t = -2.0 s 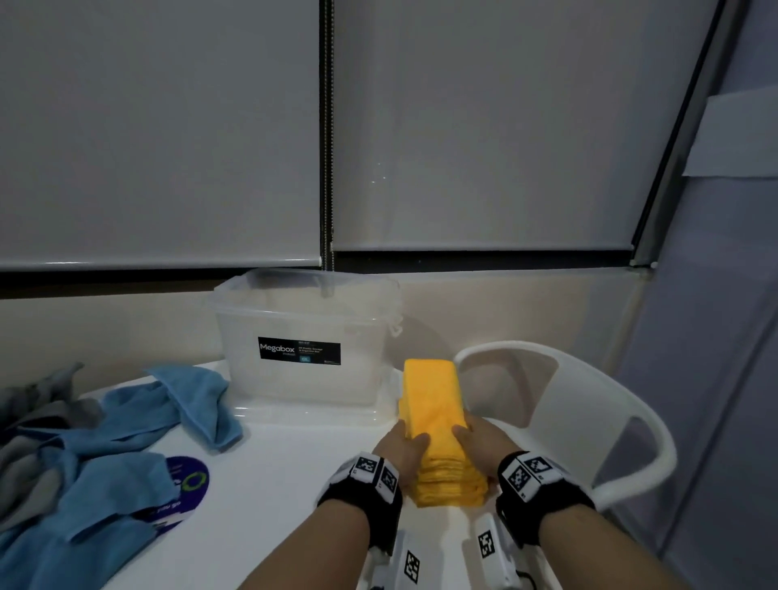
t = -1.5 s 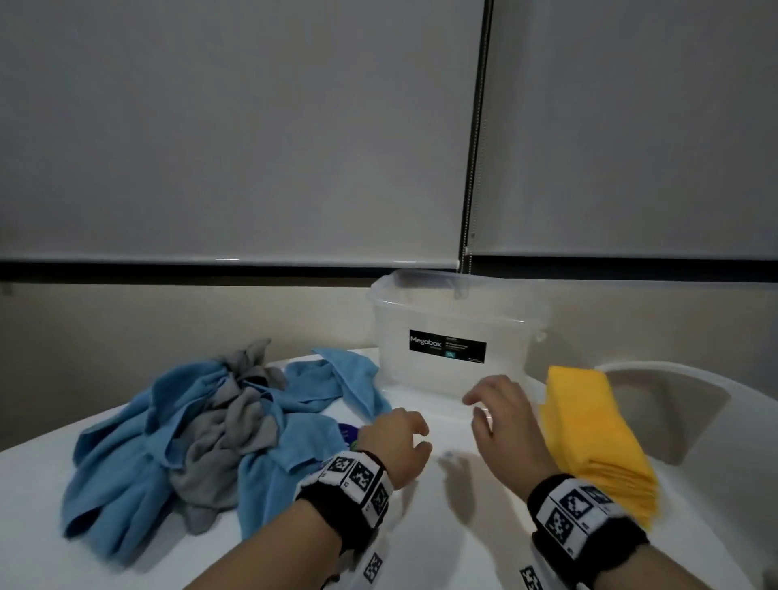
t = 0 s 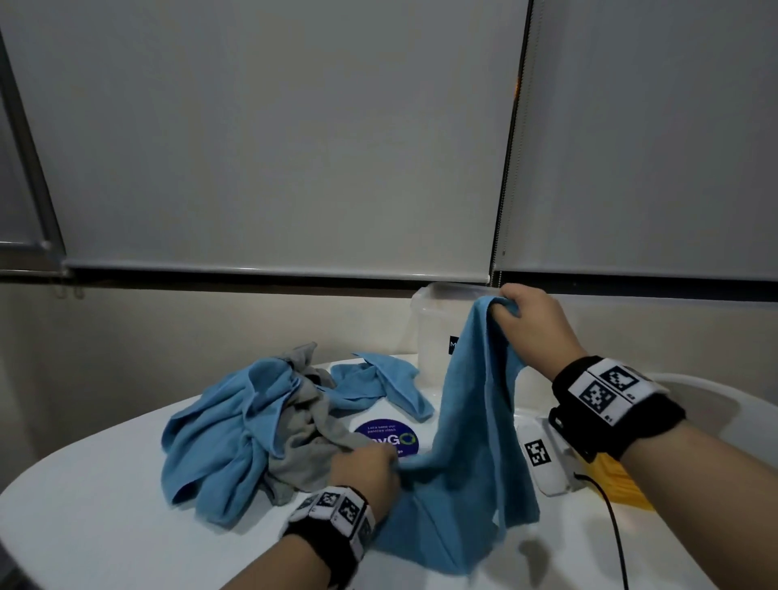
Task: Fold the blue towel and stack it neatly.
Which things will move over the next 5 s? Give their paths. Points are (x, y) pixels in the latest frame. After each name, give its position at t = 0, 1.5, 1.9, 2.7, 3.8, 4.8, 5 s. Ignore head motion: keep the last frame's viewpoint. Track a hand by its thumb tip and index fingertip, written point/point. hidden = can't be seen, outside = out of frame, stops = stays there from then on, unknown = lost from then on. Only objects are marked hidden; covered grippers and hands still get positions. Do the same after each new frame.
blue towel: (468, 450) (353, 486) (363, 486) (395, 460) (364, 512) (473, 461) (455, 449)
gray towel: (301, 364) (301, 364) (301, 364) (344, 303) (352, 380) (333, 392) (333, 392)
blue towel: (227, 435) (304, 383) (335, 375) (261, 450) stops
left hand: (392, 465)/(390, 464) (303, 433)/(325, 389) (340, 381)/(343, 368) (345, 261)/(350, 262) (315, 448)/(328, 407) (462, 353)/(465, 361) (478, 341)/(476, 318)
right hand: (498, 302)/(504, 320) (371, 425)/(376, 434) (395, 418)/(403, 422) (391, 445)/(395, 437) (399, 442)/(412, 443) (470, 315)/(479, 324) (467, 316)/(490, 324)

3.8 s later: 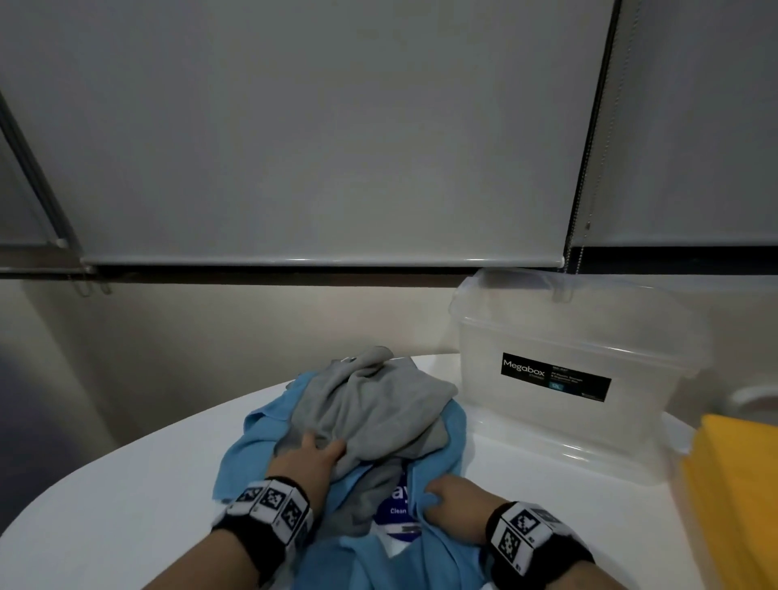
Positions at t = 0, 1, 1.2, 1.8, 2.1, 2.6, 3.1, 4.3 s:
blue towel: (389, 566) outside outside outside outside (535, 526) outside outside
gray towel: (371, 408) outside stops
left hand: (320, 505)/(340, 445) (511, 464)/(519, 448) (543, 468)/(539, 414) outside/(376, 522) (296, 561)/(272, 441) (263, 275)/(255, 289) outside (367, 559)/(349, 572)
right hand: (427, 503)/(443, 512) (529, 395)/(545, 414) (520, 415)/(569, 447) outside outside outside outside outside

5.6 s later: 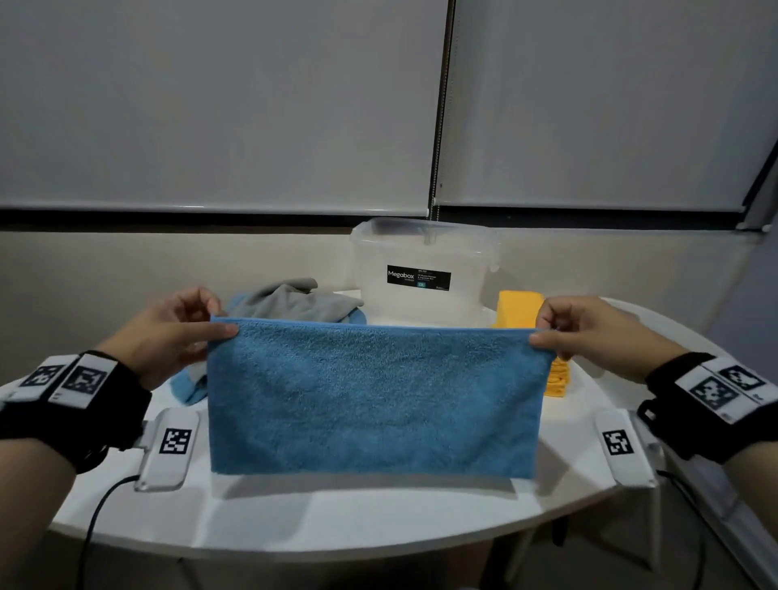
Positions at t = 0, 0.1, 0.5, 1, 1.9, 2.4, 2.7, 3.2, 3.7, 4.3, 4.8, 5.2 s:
blue towel: (377, 399) (379, 407) (391, 472) (389, 462) (393, 459) (392, 453) (393, 457) (394, 457) (401, 450) stops
gray towel: (288, 361) (288, 361) (288, 361) (288, 361) (288, 361) (288, 361) (273, 369) (227, 374) (223, 386) stops
left hand: (234, 331)/(219, 317) (238, 343)/(217, 322) (265, 407)/(267, 398) (285, 398)/(283, 383) (358, 480)/(331, 400) (286, 400)/(296, 382) (270, 402)/(273, 390) (285, 397)/(273, 398) (407, 478)/(390, 425) (336, 483)/(312, 427) (295, 447)/(268, 437) (304, 426)/(289, 423)
right hand: (528, 343)/(545, 343) (546, 363)/(559, 358) (502, 403)/(509, 396) (497, 396)/(494, 387) (440, 443)/(474, 399) (455, 444)/(491, 400) (459, 442)/(490, 396) (458, 442)/(489, 394) (408, 471)/(414, 427) (474, 462)/(485, 425) (500, 444)/(527, 445) (503, 442)/(520, 440)

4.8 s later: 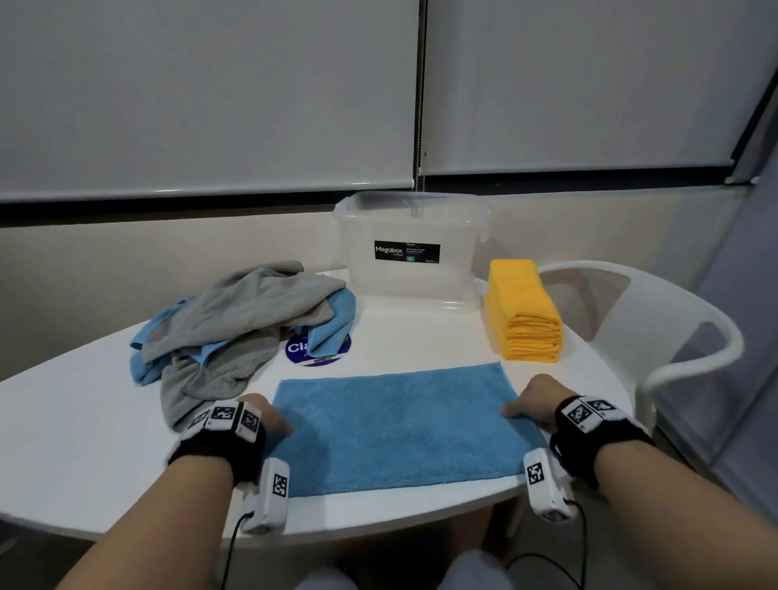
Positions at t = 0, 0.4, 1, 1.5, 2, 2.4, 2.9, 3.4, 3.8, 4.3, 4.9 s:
blue towel: (399, 428) (399, 427) (408, 428) (406, 426) (405, 427) (409, 428) (387, 413) (388, 412) (393, 414) (385, 416) (393, 412)
left hand: (291, 431)/(263, 422) (299, 409)/(283, 408) (386, 397)/(382, 370) (407, 424)/(401, 403) (412, 427)/(398, 391) (414, 452)/(409, 422) (354, 401)/(355, 393) (379, 433)/(355, 391) (385, 383)/(367, 348) (383, 392)/(351, 364) (395, 407)/(372, 365)
right hand: (497, 413)/(523, 411) (500, 410)/(516, 407) (425, 394)/(432, 379) (405, 410)/(414, 394) (401, 418)/(410, 400) (423, 422)/(416, 420) (425, 398)/(406, 370) (425, 425)/(429, 387) (412, 375)/(417, 344) (381, 394)/(407, 360) (410, 398)/(418, 358)

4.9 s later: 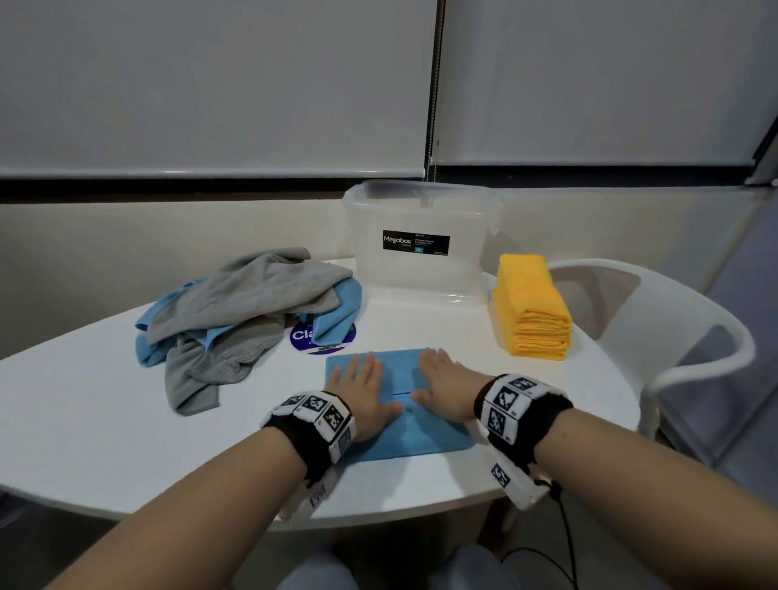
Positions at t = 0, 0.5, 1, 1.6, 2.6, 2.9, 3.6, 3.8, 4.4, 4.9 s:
blue towel: (396, 404) (390, 402) (387, 392) (392, 380) (395, 379) (397, 385) (390, 385) (391, 385) (449, 355) (474, 331)
left hand: (399, 398)/(377, 356) (382, 455)/(364, 392) (356, 416)/(361, 394) (356, 355)/(336, 365) (343, 356)/(339, 347) (344, 362)/(340, 353) (385, 388)/(385, 356) (382, 379)/(378, 357) (430, 358)/(427, 350) (454, 347)/(456, 322)
right hand: (414, 390)/(424, 350) (425, 430)/(429, 386) (448, 418)/(422, 404) (430, 358)/(441, 361) (429, 361)/(437, 368) (429, 366)/(442, 372) (389, 410)/(403, 368) (397, 402)/(403, 364) (452, 355)/(456, 348) (463, 341)/(465, 330)

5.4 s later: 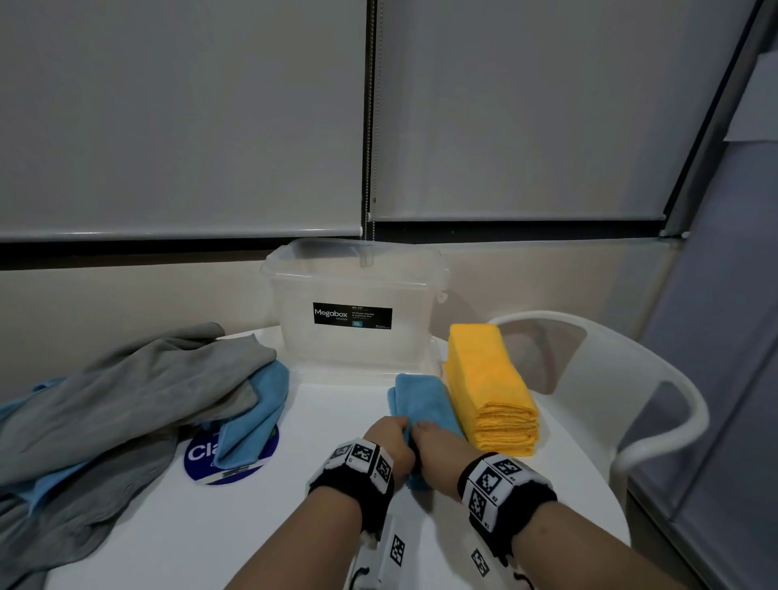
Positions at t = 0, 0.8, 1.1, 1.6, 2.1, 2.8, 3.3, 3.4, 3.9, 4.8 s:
blue towel: (424, 420) (434, 436) stops
blue towel: (254, 416) (252, 415) (249, 384) (262, 377) (307, 394) (232, 420) (192, 415) (196, 520) outside outside
left hand: (413, 454)/(418, 445) (224, 467)/(231, 450) (211, 405)/(236, 391) (179, 219)/(200, 197) (85, 324)/(74, 309) outside outside outside outside (68, 555)/(68, 562)
right hand: (416, 451)/(410, 427) (248, 503)/(239, 488) (229, 410)/(230, 418) (291, 239)/(285, 231) (350, 115)/(342, 86) (434, 225)/(436, 215) (442, 332)/(475, 335) (455, 445)/(484, 441) (446, 533)/(455, 529) (368, 465)/(364, 466)

